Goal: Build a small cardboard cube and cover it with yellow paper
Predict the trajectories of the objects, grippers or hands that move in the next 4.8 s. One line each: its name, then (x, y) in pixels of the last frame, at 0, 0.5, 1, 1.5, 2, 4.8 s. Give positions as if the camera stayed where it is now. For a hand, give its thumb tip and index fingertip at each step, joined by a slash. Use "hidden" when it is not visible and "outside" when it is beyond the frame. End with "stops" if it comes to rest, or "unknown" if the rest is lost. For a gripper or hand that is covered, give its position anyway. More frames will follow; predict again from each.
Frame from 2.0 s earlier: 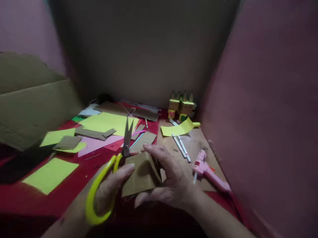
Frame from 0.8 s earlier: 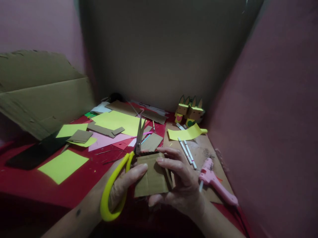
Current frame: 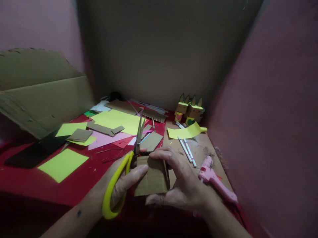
scissors with yellow and red handles: (133, 155) (133, 155) (133, 156) (134, 154) (132, 153) (121, 153)
small cardboard cube: (152, 175) (151, 176) (150, 176) (150, 175) (160, 169) (177, 157)
left hand: (154, 160)/(153, 150) (153, 160)/(153, 150) (153, 161)/(157, 149) (154, 163)/(160, 159) (146, 155)/(152, 164) (116, 163)/(120, 153)
right hand: (141, 214)/(149, 160) (141, 208)/(150, 152) (140, 206)/(150, 159) (149, 215)/(148, 166) (167, 184)/(164, 158) (200, 148)/(180, 143)

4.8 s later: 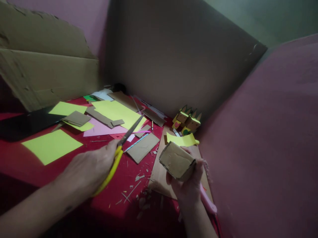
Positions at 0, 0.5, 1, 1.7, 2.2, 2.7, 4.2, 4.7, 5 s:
scissors with yellow and red handles: (119, 147) (108, 134) (118, 138) (140, 147) (140, 145) (144, 145) (120, 133) (124, 137) (124, 137)
small cardboard cube: (177, 162) (175, 152) (177, 155) (159, 169) (153, 168) (155, 171) (165, 158) (166, 156) (164, 155)
left hand: (113, 156)/(117, 147) (108, 134)/(103, 141) unknown
right hand: (200, 158)/(182, 149) (196, 144)/(177, 136) (201, 153)/(184, 143) (150, 197)/(169, 152) (142, 199)/(176, 146) (138, 202)/(181, 151) (170, 162)/(166, 143) (169, 158)/(167, 143) (165, 156)/(165, 143)

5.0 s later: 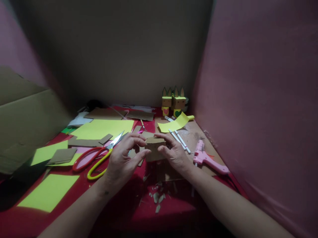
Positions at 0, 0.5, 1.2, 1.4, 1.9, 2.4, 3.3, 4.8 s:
small cardboard cube: (155, 149) (154, 149) (151, 151) (152, 150) (152, 150) (149, 150) (156, 150) (260, 133)
left hand: (149, 148)/(146, 148) (149, 150)/(144, 151) (145, 151)/(141, 150) (146, 151)/(141, 150) (145, 152)/(142, 151) (139, 152)/(138, 151) (139, 162)/(152, 165) unknown
right hand: (155, 149)/(153, 136) (151, 151)/(153, 137) (147, 168)/(150, 136) (147, 165)/(152, 135) (146, 166)/(151, 136) (158, 142)/(151, 136) (164, 138)/(160, 130) (288, 135)/(299, 110)

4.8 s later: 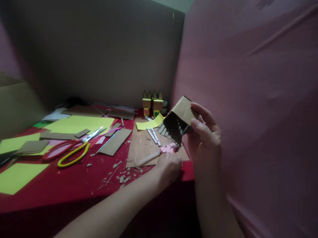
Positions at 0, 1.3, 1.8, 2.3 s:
small cardboard cube: (179, 120) (159, 118) (156, 123) (155, 124)
right hand: (190, 121)/(194, 107) (160, 120)/(175, 104) (158, 122)/(163, 119) (156, 125)/(161, 120)

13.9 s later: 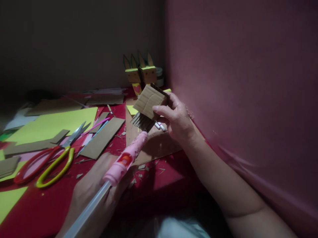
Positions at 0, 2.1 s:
small cardboard cube: (150, 106) (157, 98)
right hand: (152, 105)/(158, 95) (159, 95)/(165, 88)

